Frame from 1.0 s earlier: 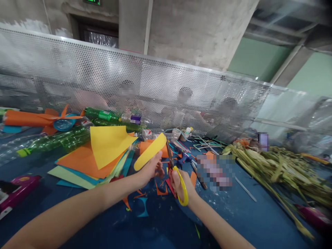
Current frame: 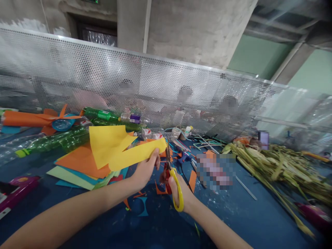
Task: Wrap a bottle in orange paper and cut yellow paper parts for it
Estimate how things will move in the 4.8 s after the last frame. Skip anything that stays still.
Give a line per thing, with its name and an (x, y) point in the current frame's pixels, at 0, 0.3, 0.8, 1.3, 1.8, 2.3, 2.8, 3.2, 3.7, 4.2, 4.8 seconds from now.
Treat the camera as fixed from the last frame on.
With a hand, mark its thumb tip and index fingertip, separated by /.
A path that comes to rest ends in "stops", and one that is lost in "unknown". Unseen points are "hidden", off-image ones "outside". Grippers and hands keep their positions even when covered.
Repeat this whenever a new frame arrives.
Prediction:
yellow paper strip with rounded ends: (138, 154) (136, 153) (138, 154) (137, 157) (138, 157) (139, 156) (138, 151) (141, 144) (144, 139) (146, 137) (144, 135)
left hand: (157, 150)/(157, 165) (156, 147)/(156, 164) (159, 151)/(158, 167) (159, 153)/(160, 169) (159, 153)/(160, 169) (158, 153)/(159, 168) (157, 149)/(157, 165) (154, 148)/(154, 159) (152, 144)/(152, 151) (150, 140)/(151, 143) (151, 140)/(151, 146)
right hand: (169, 176)/(162, 178) (167, 176)/(162, 179) (169, 175)/(163, 178) (169, 174)/(163, 177) (169, 174)/(164, 178) (169, 172)/(167, 181) (169, 171)/(170, 182) (167, 172)/(171, 183) (166, 173)/(171, 184) (165, 173)/(171, 185) (164, 174)/(165, 187)

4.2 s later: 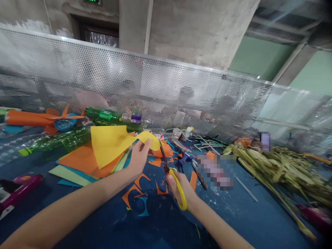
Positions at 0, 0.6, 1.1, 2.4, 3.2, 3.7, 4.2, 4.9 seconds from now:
yellow and red handled scissors: (171, 178) (170, 177) (170, 177) (171, 177) (177, 169) (173, 170) (168, 177) (176, 170)
yellow paper strip with rounded ends: (147, 137) (145, 135) (149, 136) (149, 138) (159, 144) (155, 166) (152, 167) (164, 163)
left hand: (151, 141)/(152, 143) (152, 141)/(152, 146) (156, 144)/(155, 151) (155, 143)/(154, 147) (163, 155)/(159, 140) (157, 154)/(161, 154) (157, 159)/(160, 161) (167, 175)/(170, 172)
right hand: (166, 174)/(171, 185) (165, 174)/(166, 187) (167, 173)/(165, 186) (166, 173)/(171, 184) (167, 167)/(172, 173) (163, 176)/(168, 174) (162, 180)/(163, 172) (168, 167)/(173, 164)

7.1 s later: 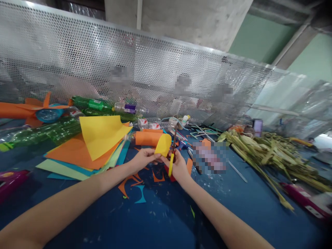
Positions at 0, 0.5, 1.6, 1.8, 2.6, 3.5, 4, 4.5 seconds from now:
right hand: (161, 158)/(168, 155) (163, 157)/(169, 153) (163, 156)/(170, 153) (165, 154)/(172, 155) (167, 153)/(173, 153) (165, 156)/(169, 152) stops

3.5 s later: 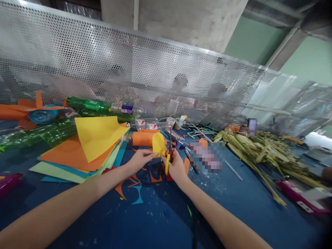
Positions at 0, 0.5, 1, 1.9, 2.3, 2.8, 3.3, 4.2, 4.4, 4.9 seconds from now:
yellow and red handled scissors: (169, 156) (168, 156) (168, 156) (169, 156) (170, 154) (168, 156) (171, 153) (175, 155) (169, 161) (163, 167)
yellow paper strip with rounded ends: (159, 145) (159, 145) (159, 145) (159, 147) (155, 146) (151, 150) (154, 150) (152, 136) (149, 134) (147, 126)
left hand: (158, 154)/(158, 159) (158, 154)/(157, 160) (157, 154)/(157, 160) (156, 152)/(156, 155) (155, 151)/(155, 146) (159, 158)/(160, 152) (154, 154)/(154, 150) (142, 138)/(141, 137) (140, 137)/(139, 135) (138, 128)/(137, 127)
right hand: (162, 157)/(166, 152) (162, 156)/(165, 151) (162, 157)/(165, 152) (163, 156)/(166, 153) (161, 156)/(167, 152) (158, 159)/(162, 153) (165, 156)/(169, 150) (172, 148)/(164, 149) (165, 156)/(161, 160) (163, 157)/(155, 170)

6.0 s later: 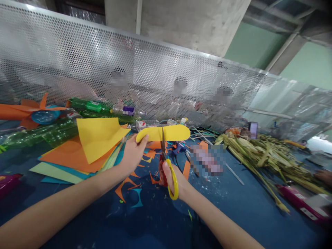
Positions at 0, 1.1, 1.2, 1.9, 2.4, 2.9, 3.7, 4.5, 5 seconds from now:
yellow paper strip with rounded ends: (163, 133) (164, 133) (164, 133) (166, 133) (165, 133) (164, 132) (167, 136) (166, 139) (150, 143)
left hand: (149, 136)/(150, 136) (151, 136)/(151, 136) (150, 136)/(150, 136) (150, 136)/(151, 135) (150, 136)/(150, 135) (149, 136)/(149, 134) (152, 138)/(152, 138) (153, 141)/(153, 141) (149, 143)/(149, 142)
right hand: (162, 162)/(161, 177) (161, 163)/(163, 178) (161, 163)/(163, 178) (163, 163)/(164, 173) (164, 162)/(166, 173) (163, 162)/(169, 172) (163, 162)/(162, 169) (165, 157)/(166, 174) (171, 151)/(165, 168)

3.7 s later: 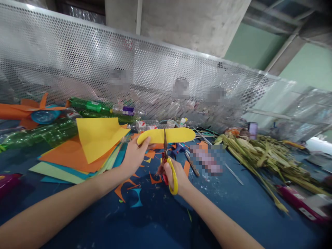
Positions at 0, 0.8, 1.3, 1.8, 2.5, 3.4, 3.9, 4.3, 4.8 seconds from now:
yellow and red handled scissors: (168, 165) (168, 164) (168, 164) (174, 156) (167, 162) (163, 167) (162, 167) (162, 162) (162, 162)
yellow paper strip with rounded ends: (166, 136) (165, 139) (150, 142) (153, 153) (155, 154) (153, 156) (153, 156) (153, 156) hidden
yellow paper sheet: (99, 137) (99, 137) (99, 137) (99, 137) (99, 137) (98, 137) (98, 136) (127, 156) (134, 165)
left hand: (151, 138)/(152, 137) (152, 141)/(153, 141) (148, 143)/(149, 142) (149, 151)/(150, 149) (153, 157)/(153, 149) (135, 145)/(133, 135) (113, 147)/(111, 151) (121, 179)/(133, 172) (115, 198)/(119, 194)
right hand: (163, 162)/(161, 169) (165, 157)/(165, 173) (170, 150)/(164, 168) (173, 147)/(169, 158) (165, 160)/(171, 162) (166, 164)/(171, 165) (165, 169)/(166, 165) (155, 174)/(153, 164) (153, 203)/(154, 199)

